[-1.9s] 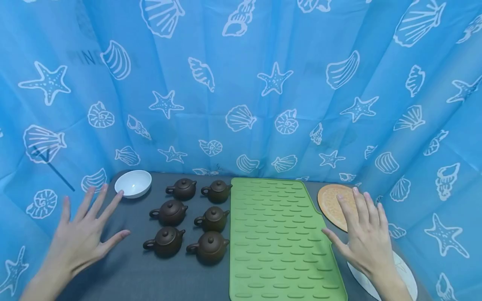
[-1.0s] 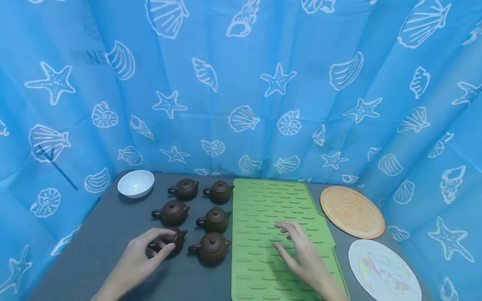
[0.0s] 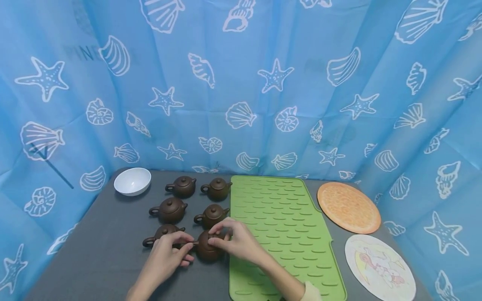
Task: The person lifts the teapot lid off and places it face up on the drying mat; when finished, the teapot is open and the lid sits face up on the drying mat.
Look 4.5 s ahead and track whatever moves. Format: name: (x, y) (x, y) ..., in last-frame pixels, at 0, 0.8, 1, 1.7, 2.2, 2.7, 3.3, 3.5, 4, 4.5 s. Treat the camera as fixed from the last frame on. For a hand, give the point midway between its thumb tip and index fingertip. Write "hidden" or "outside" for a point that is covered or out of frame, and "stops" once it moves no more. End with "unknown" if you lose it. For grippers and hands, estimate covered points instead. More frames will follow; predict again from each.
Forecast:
brown clay teapot lid: (209, 238) (215, 235) (222, 233) (239, 229) (247, 230) (245, 239) (245, 246) stops
left hand: (199, 244) (198, 244) (197, 245) (197, 244) (197, 244) (197, 244) (197, 245) (197, 245) (198, 242) (202, 232)
right hand: (213, 238) (221, 233) (229, 231) (241, 229) (249, 229) (250, 237) (248, 246) (246, 247) (247, 243) (249, 228)

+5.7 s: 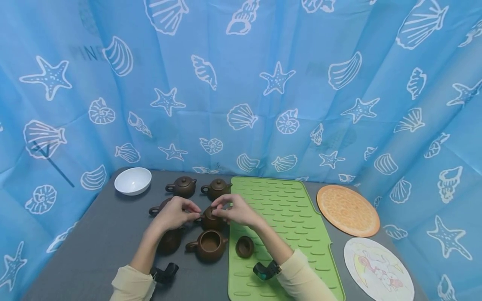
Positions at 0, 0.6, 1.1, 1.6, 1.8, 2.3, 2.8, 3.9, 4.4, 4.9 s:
brown clay teapot lid: (212, 212) (213, 213) (217, 211) (236, 216) (245, 219) (262, 228) (268, 245) stops
left hand: (204, 215) (204, 217) (204, 216) (203, 217) (204, 217) (204, 217) (204, 217) (204, 216) (204, 215) (207, 204)
right hand: (216, 211) (216, 212) (222, 209) (241, 213) (249, 215) (263, 229) (271, 242) (269, 246) (271, 235) (261, 219)

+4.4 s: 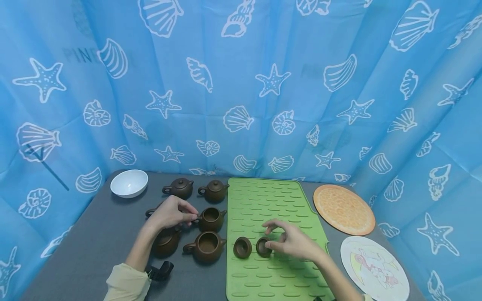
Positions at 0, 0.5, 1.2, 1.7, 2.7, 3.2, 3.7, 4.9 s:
brown clay teapot lid: (215, 186) (215, 186) (215, 186) (215, 186) (214, 185) (224, 185) (243, 196) (285, 245)
left hand: (201, 216) (204, 206) (203, 190) (204, 185) (207, 188) stops
right hand: (268, 236) (258, 220) (234, 195) (220, 183) (219, 183) (229, 184) (250, 193) (289, 242)

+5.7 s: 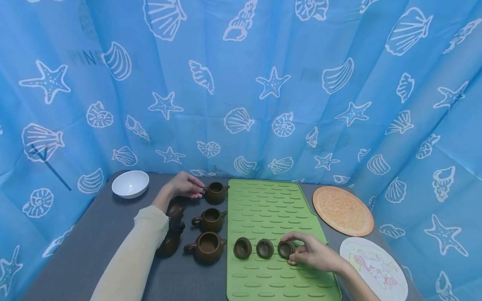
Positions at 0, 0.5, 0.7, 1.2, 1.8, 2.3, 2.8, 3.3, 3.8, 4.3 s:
left hand: (207, 188) (205, 187) (204, 187) (196, 185) (181, 183) (171, 184) (169, 188) stops
right hand: (291, 248) (287, 249) (286, 245) (282, 229) (253, 216) (222, 199) (197, 185) (186, 182) (185, 183) (186, 179)

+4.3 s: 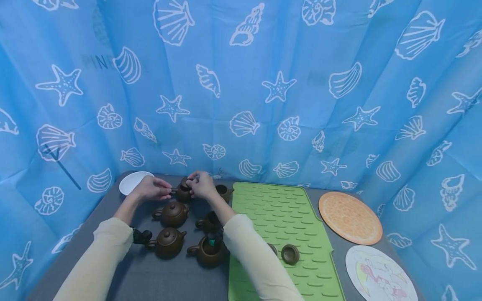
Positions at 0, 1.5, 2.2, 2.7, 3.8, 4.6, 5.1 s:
brown clay teapot lid: (186, 183) (243, 213) (244, 225) stops
left hand: (175, 190) (175, 190) (175, 190) (175, 190) (172, 191) (166, 198) (164, 203)
right hand: (192, 181) (244, 214) (249, 225) (247, 227) (247, 225) (242, 216) (218, 211)

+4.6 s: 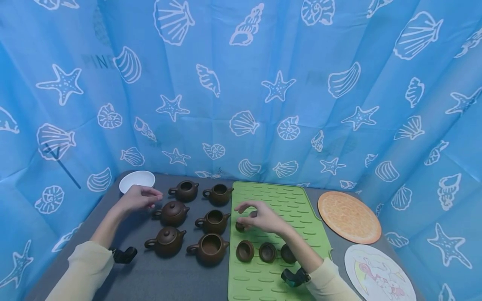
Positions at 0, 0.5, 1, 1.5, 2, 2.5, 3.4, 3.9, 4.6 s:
brown clay teapot lid: (172, 207) (172, 207) (172, 207) (170, 209) (170, 209) (170, 207) (224, 201) (250, 203) (264, 221)
left hand: (166, 197) (164, 202) (165, 209) stops
right hand: (241, 215) (218, 210) (192, 205) (178, 203) (176, 206) (176, 204) (231, 196) (251, 202) (270, 220)

